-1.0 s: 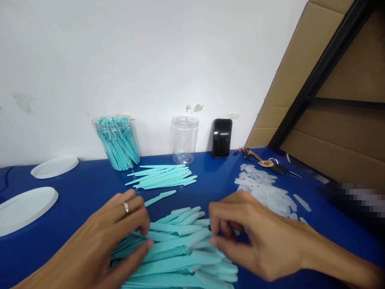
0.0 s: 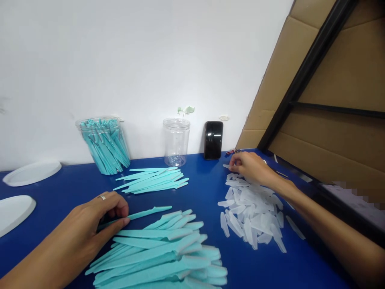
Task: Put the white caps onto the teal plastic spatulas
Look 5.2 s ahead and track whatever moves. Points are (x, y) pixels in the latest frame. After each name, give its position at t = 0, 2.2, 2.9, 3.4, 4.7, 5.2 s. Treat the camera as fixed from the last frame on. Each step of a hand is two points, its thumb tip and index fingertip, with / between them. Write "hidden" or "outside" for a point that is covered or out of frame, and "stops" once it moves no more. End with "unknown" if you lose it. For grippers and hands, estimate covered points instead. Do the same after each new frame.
teal plastic spatula: (143, 214) (155, 233) (155, 233) (155, 233) hidden hidden
teal plastic spatula: hidden hidden (142, 202) (147, 201) (164, 212) (167, 229)
translucent white cap: (228, 166) (180, 231) (180, 231) (180, 231) hidden hidden
translucent white cap: hidden hidden hidden (230, 165) (191, 200) (193, 223)
right hand: (232, 167)/(232, 170) (209, 188)/(212, 196) (236, 162)/(238, 167) (232, 164)/(233, 170) (192, 205)/(201, 206) (189, 239)/(216, 238)

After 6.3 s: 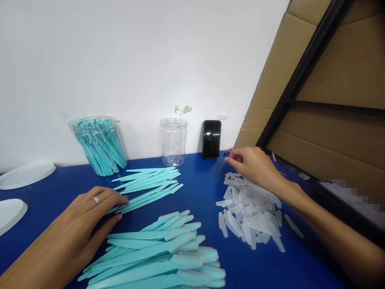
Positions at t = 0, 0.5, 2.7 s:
teal plastic spatula: (140, 198) (140, 194) (182, 159)
translucent white cap: hidden (223, 173) (209, 164)
left hand: (122, 213)/(128, 205) (117, 207)/(116, 210) (117, 205)/(108, 218)
right hand: (228, 160)/(235, 169) (229, 174)/(226, 175) (209, 170)/(212, 169)

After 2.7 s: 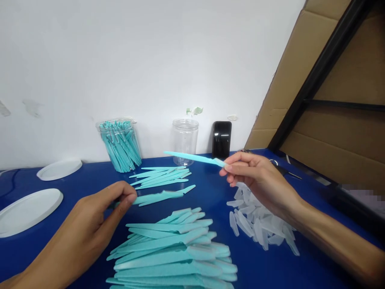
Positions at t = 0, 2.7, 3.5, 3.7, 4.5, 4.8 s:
teal plastic spatula: (153, 197) (161, 207) (168, 214) (172, 217) (173, 212) (171, 213)
translucent white cap: hidden (238, 168) (200, 208) (195, 214) (198, 206) (194, 207)
left hand: (138, 197)/(129, 209) (144, 205)/(138, 221) (148, 210)/(142, 227) (150, 217)/(144, 234) (146, 217)/(152, 214) (145, 213)/(149, 215)
right hand: (221, 168)/(223, 168) (242, 168)/(241, 171) (195, 218)/(210, 209) (190, 231)/(206, 219) (205, 208)/(207, 217) (202, 214)/(200, 225)

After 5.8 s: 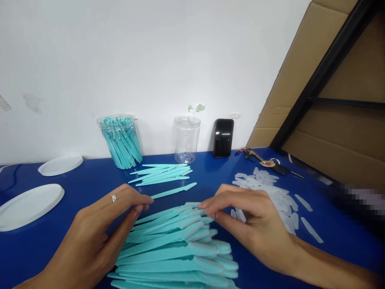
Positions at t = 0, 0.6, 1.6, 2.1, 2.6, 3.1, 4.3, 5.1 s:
teal plastic spatula: (172, 191) (172, 191) (167, 199) (170, 190) (171, 192) (174, 203) (176, 197) (182, 183)
translucent white cap: hidden hidden (232, 196) (213, 184) (209, 184) (205, 195) (203, 193) (210, 180)
left hand: (141, 207)/(150, 205) (146, 211)/(157, 195) (144, 201)/(139, 208) (140, 196)/(134, 203) (140, 198)/(135, 204) (146, 206)/(141, 216) (140, 198)/(134, 207) (141, 195)/(134, 203)
right hand: (211, 207)/(205, 220) (223, 218)/(207, 229) (234, 195)/(235, 200) (208, 185)/(211, 191) (204, 188)/(205, 188) (202, 200)/(203, 197) (200, 193)/(218, 201) (208, 184)/(223, 190)

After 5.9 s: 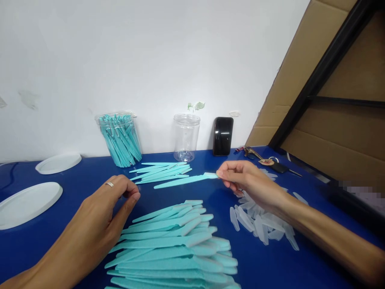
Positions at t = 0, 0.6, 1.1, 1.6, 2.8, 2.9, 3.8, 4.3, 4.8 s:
teal plastic spatula: (185, 181) (186, 186) (188, 178) (188, 187) (188, 188) (189, 190) (191, 180) (189, 182) (188, 184)
right hand: (208, 177)/(223, 184) (207, 177)/(223, 184) (210, 175)/(226, 182) (208, 178)/(224, 184) (208, 176)/(227, 184) stops

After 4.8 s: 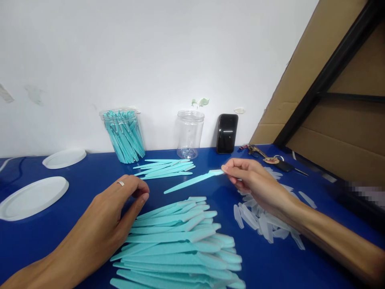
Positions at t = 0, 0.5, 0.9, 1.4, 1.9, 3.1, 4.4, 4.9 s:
teal plastic spatula: (192, 181) (194, 180) (192, 182) (195, 184) (193, 179) (180, 206) (167, 208) (167, 208)
translucent white cap: (217, 172) (218, 171) (217, 171) (217, 173) (217, 171) (209, 197) (197, 199) (197, 199)
left hand: (146, 196)/(144, 199) (148, 195)/(148, 193) (147, 196)/(148, 194) (147, 197)/(147, 194) (150, 196)/(152, 190) (146, 189)/(142, 202) (149, 199)/(158, 184) unknown
right hand: (213, 168)/(234, 180) (215, 169)/(235, 179) (214, 170)/(234, 179) (214, 170)/(234, 180) (214, 166)/(234, 179) (202, 191)/(225, 206) (227, 160)/(242, 173) (247, 169)/(244, 171)

